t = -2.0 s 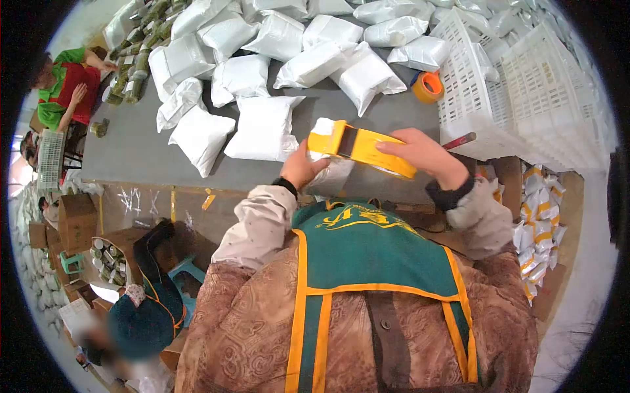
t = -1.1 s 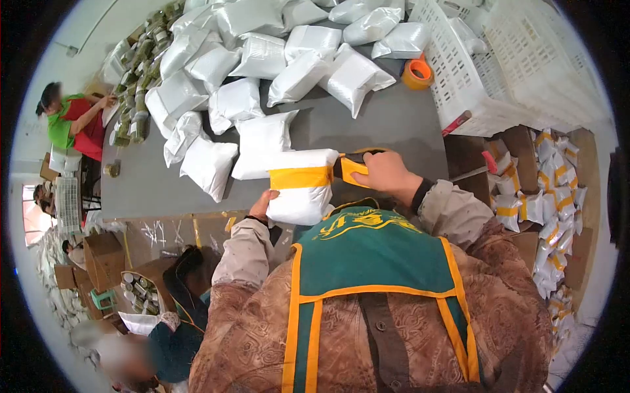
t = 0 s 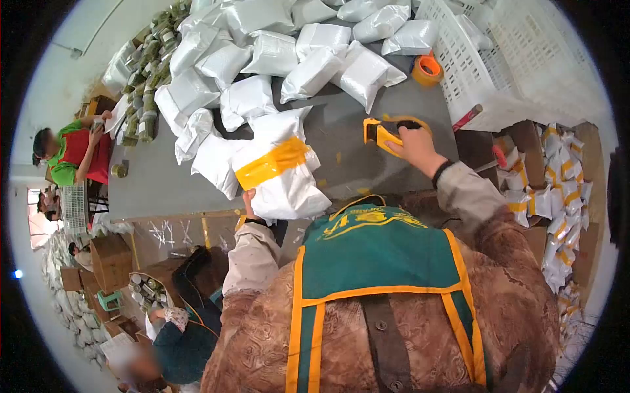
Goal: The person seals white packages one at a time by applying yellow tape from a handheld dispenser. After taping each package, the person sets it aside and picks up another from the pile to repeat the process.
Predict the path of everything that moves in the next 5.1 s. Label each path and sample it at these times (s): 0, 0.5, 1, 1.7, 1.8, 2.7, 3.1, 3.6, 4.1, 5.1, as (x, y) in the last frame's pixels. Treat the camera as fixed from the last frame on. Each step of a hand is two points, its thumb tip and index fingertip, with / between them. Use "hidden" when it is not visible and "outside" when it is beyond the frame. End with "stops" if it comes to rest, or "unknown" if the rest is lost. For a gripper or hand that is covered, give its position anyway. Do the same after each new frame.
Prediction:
yellow handheld tape dispenser: (396, 135) (404, 133) (404, 133) (395, 138) (382, 150) (321, 175) (308, 179) (297, 194) (318, 167) (350, 165)
white plastic mailer package: (281, 177) (356, 162) (597, 152) hidden hidden hidden hidden hidden hidden hidden
white plastic mailer package: (280, 128) (280, 128) (281, 139) (307, 153) (298, 155) (289, 148) stops
left hand: (249, 190)/(261, 184) (330, 174)/(344, 158) (278, 151)/(259, 133) (314, 174)/(300, 154) (319, 178)/(311, 157) (290, 165)/(296, 151) (280, 173)/(280, 169) (271, 204)/(271, 201) (290, 163)/(287, 152) (305, 164)/(302, 139)
right hand: (391, 149)/(405, 141) (376, 147)/(371, 131) (570, 163)/(568, 143) (397, 160)/(405, 145) (392, 179)/(399, 160) (361, 187)/(343, 175) (344, 186)/(328, 178) (330, 188)/(312, 187) (353, 182)/(336, 172) (373, 191)/(372, 170)

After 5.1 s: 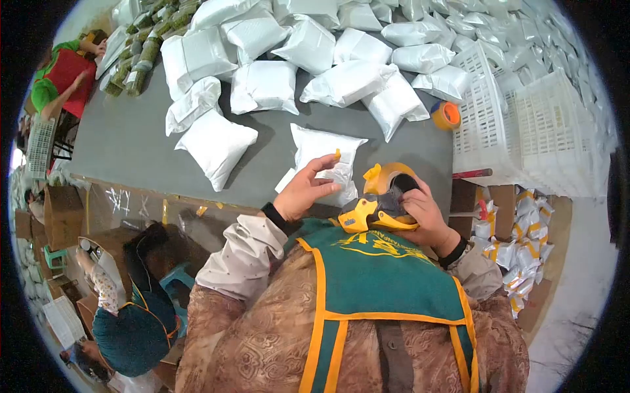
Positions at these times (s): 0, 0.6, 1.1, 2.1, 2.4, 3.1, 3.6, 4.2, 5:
yellow handheld tape dispenser: (384, 200) (394, 210) (391, 203) (380, 194) (365, 196) (405, 221) (388, 215) (395, 189) (407, 175)
white plastic mailer package: (323, 162) (323, 162) (323, 162) (324, 167) (331, 181) (328, 175) (323, 185) (308, 160) (576, 266)
left hand: (337, 186)/(336, 156) (348, 216)/(355, 214) (334, 216)/(335, 213) (298, 177)/(300, 180) (302, 184)/(311, 176) (298, 180)/(301, 170) (297, 197)/(302, 190) (284, 187)/(300, 182) (230, 162)/(210, 134)
right hand: (394, 230)/(402, 210) (411, 227)/(413, 222) (405, 234)/(409, 216) (379, 190)/(392, 192) (376, 188)/(375, 199) (410, 220)/(417, 225) (370, 223)/(385, 222) (386, 200)/(401, 196) (553, 247)/(548, 225)

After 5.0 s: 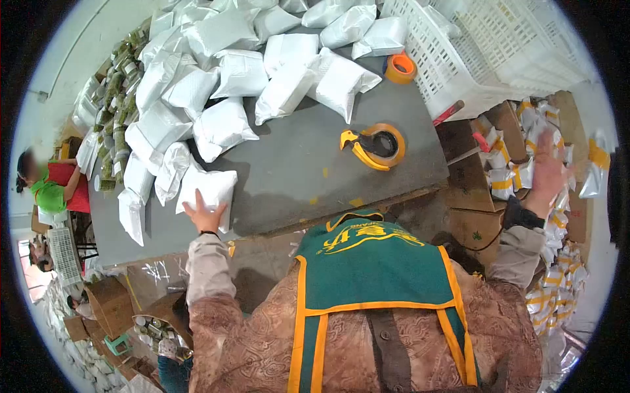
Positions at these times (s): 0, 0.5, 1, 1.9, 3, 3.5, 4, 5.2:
yellow handheld tape dispenser: (376, 146) (372, 143) (343, 220) (371, 199) (389, 185) (353, 195) (349, 149) (360, 147)
white plastic mailer package: (207, 195) (297, 201) (289, 205) (289, 205) (295, 191) (298, 193) (282, 183) hidden
white plastic mailer package: (285, 91) (285, 91) (285, 91) (285, 91) (285, 91) (285, 91) (285, 91) (299, 167)
left hand: (222, 204)/(196, 189) (291, 231)/(295, 202) (306, 230)/(312, 225) (291, 215)/(286, 208) (287, 208)/(281, 191) (284, 213)/(286, 204) (269, 220)/(277, 205) (268, 201)/(264, 184)
right hand: (561, 154)/(548, 132) (367, 166)/(377, 150) (361, 231)/(363, 211) (363, 201)/(380, 191) (379, 186)/(392, 177) (347, 200)/(357, 192) (343, 170)/(352, 154) (356, 169)/(360, 147)

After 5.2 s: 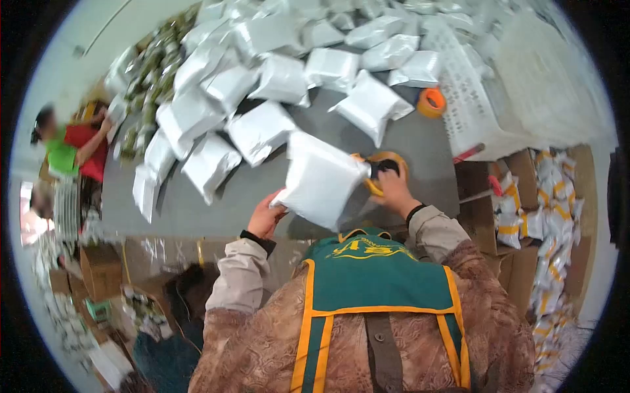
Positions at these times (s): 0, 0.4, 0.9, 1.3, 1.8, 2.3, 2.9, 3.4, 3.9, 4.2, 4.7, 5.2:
yellow handheld tape dispenser: (382, 172) (383, 194) (351, 203) (393, 216) (379, 206) (375, 220) (386, 135) (389, 145) (401, 162) (405, 111) (396, 154) (396, 154)
white plastic mailer package: (321, 180) (303, 204) (305, 200) (305, 200) (316, 203) (280, 229) (340, 296) (319, 309) (360, 328) (364, 310) (470, 230) (587, 147)
left hand: (286, 206)/(285, 190) (301, 212)/(303, 203) (306, 188)/(318, 187) (281, 174)/(280, 178) (313, 185)/(313, 184) (279, 186)/(308, 192) (322, 215)/(333, 197) (334, 233)/(353, 236) (402, 243)/(407, 240) (423, 252)/(425, 245) (381, 194)/(397, 191) (318, 138)/(308, 122)
right hand: (374, 192)/(382, 172) (385, 212)/(390, 202) (363, 220)/(362, 208) (389, 219)/(405, 219) (371, 206)/(389, 207) (396, 246)/(393, 216) (401, 177)/(416, 155) (415, 182)/(420, 154) (425, 207)/(435, 171) (424, 135)/(418, 139) (445, 244)/(434, 154) (566, 188)/(569, 164)

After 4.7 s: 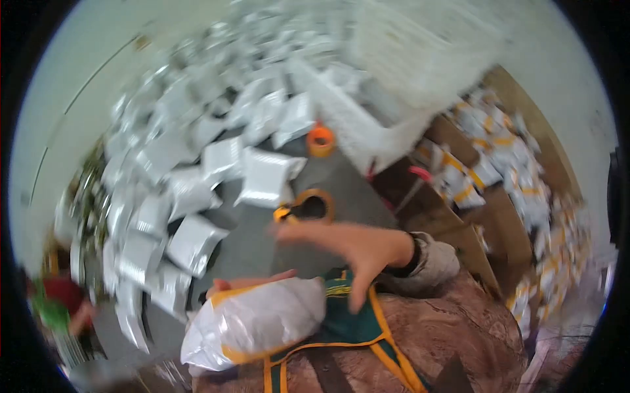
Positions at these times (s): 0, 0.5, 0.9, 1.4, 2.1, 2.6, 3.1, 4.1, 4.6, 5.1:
yellow handheld tape dispenser: (307, 208) (307, 208) (307, 208) (301, 231) (318, 258) (332, 263) (288, 279) (299, 276) (258, 278) (282, 285)
white plastic mailer package: (256, 322) (462, 92) hidden hidden hidden hidden hidden hidden hidden hidden
white plastic mailer package: (196, 244) (194, 242) (202, 241) (244, 271) (243, 272) (243, 272) (243, 272) (256, 279) (221, 278) (234, 278)
white plastic mailer package: (268, 178) (268, 178) (268, 178) (268, 178) (310, 218) (285, 196) stops
left hand: (261, 282)/(287, 265) (233, 235)/(220, 224) (208, 262)/(198, 239) (260, 292)/(245, 280) (286, 234)/(309, 240) (289, 221)/(307, 228) (235, 289)/(237, 288) (229, 301)/(232, 292) (226, 300)/(204, 289) (213, 292)/(225, 287)
right hand: (332, 297)/(282, 232) (462, 151)/(459, 119) (326, 215)/(329, 201) (311, 245)/(316, 235) (334, 276)/(332, 260) (346, 287)/(344, 269) (297, 300)/(292, 283) (276, 289)/(297, 283) (233, 295)/(249, 294) (262, 299)/(284, 291)

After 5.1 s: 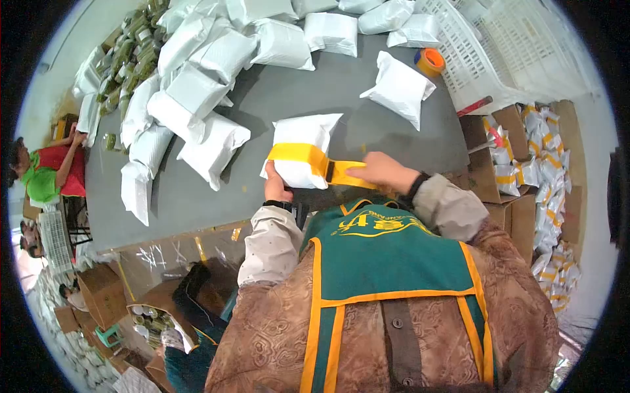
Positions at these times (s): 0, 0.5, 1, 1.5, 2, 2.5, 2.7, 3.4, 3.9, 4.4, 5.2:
yellow handheld tape dispenser: (352, 174) (376, 134) (381, 137) (379, 135) (355, 191) (361, 151) (381, 131) (373, 141) (309, 158) (370, 165) (379, 128)
white plastic mailer package: (301, 150) (285, 133) (589, 155) hidden hidden hidden hidden hidden hidden hidden hidden
white plastic mailer package: (214, 148) (214, 148) (217, 145) (319, 167) (293, 168) (293, 168) (293, 168) (305, 154) (288, 149) (294, 164) (293, 160)
left hand: (273, 158)/(287, 157) (259, 160)/(277, 146) (217, 152)/(187, 139) (281, 175)/(300, 150) (302, 199)/(312, 195) (267, 207)/(271, 203) (295, 197)/(293, 198) (306, 189)/(292, 174) (304, 178)/(268, 160) (283, 182)/(271, 181) (282, 200)/(275, 186)
right hand: (351, 175)/(373, 176) (358, 147)/(367, 127) (577, 175)/(566, 151) (384, 159)/(389, 143) (383, 191)/(374, 176) (373, 152)/(375, 137) (381, 134)/(389, 120) (372, 139)/(385, 133) (301, 151)/(320, 151) (365, 167)/(380, 157) (351, 162)/(363, 127)

